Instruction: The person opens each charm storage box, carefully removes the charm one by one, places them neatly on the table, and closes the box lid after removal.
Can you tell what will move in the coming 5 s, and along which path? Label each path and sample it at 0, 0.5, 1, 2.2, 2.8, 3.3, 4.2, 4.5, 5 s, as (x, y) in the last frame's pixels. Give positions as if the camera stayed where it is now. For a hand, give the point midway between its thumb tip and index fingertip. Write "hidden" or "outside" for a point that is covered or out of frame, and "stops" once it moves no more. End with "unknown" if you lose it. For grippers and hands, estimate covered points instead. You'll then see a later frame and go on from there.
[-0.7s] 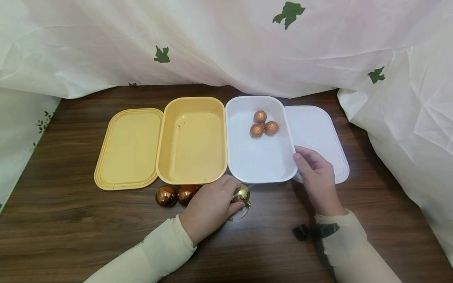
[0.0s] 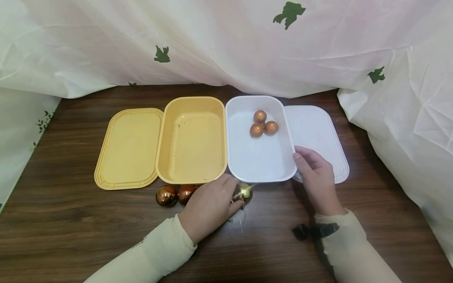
left hand: (245, 197) (245, 197) (245, 200) (249, 178) (255, 156) (261, 144) (271, 121) (275, 116) (276, 108)

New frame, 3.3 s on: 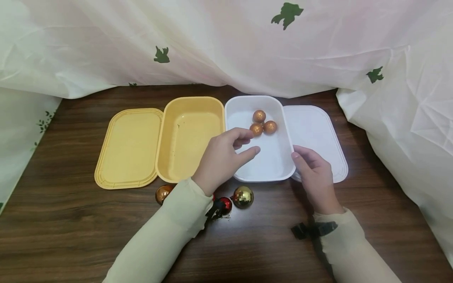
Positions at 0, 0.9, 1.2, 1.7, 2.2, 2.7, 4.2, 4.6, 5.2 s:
orange glitter ball ornament: (256, 130) (256, 130) (256, 130) (256, 130) (256, 130) (256, 130) (260, 129) (261, 128) (271, 120)
left hand: (260, 143) (270, 121) (273, 116) (274, 108) (271, 102) (267, 110) (266, 128) (267, 124) (276, 121)

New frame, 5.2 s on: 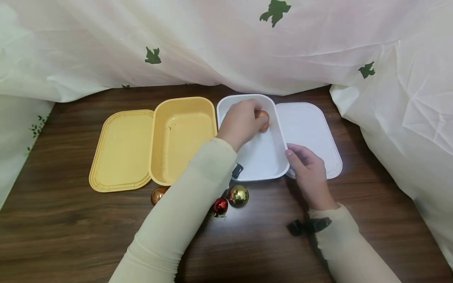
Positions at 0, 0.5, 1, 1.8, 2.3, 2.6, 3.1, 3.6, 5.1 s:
orange glitter ball ornament: (262, 118) (266, 122) (258, 136) (243, 175) (240, 209) (242, 218) (240, 221) stops
left hand: (268, 119) (276, 120) (264, 133) (249, 176) (248, 212) (251, 223) (249, 227) (244, 224) (246, 224)

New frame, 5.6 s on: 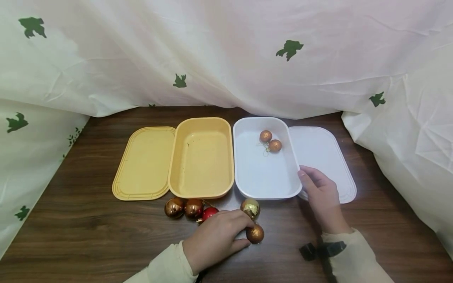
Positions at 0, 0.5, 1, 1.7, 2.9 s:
left hand: (257, 239) (258, 233) (256, 195) (264, 157) (277, 130)

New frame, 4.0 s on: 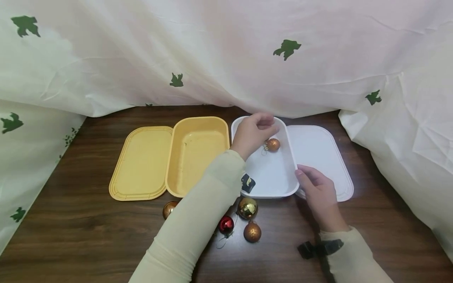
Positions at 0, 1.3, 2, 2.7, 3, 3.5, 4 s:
orange glitter ball ornament: (273, 145) (275, 146) (276, 148) (279, 138) (282, 135) (287, 140) (290, 162)
left hand: (281, 122) (282, 141) (282, 145) (286, 134) (290, 131) (293, 138) (295, 159)

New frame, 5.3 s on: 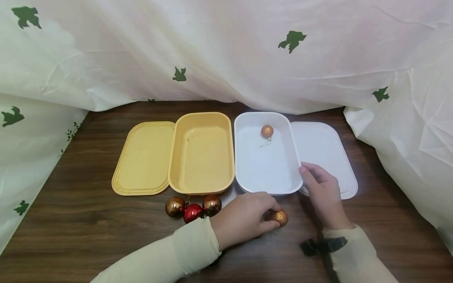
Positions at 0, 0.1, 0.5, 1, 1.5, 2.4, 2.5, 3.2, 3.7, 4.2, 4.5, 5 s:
orange glitter ball ornament: (280, 218) (279, 220) (276, 224) (276, 226) stops
left hand: (285, 222) (284, 224) (280, 229) (279, 232) (280, 232) (286, 202) (284, 198) (284, 170) (287, 148) (284, 128) (283, 124) (288, 114)

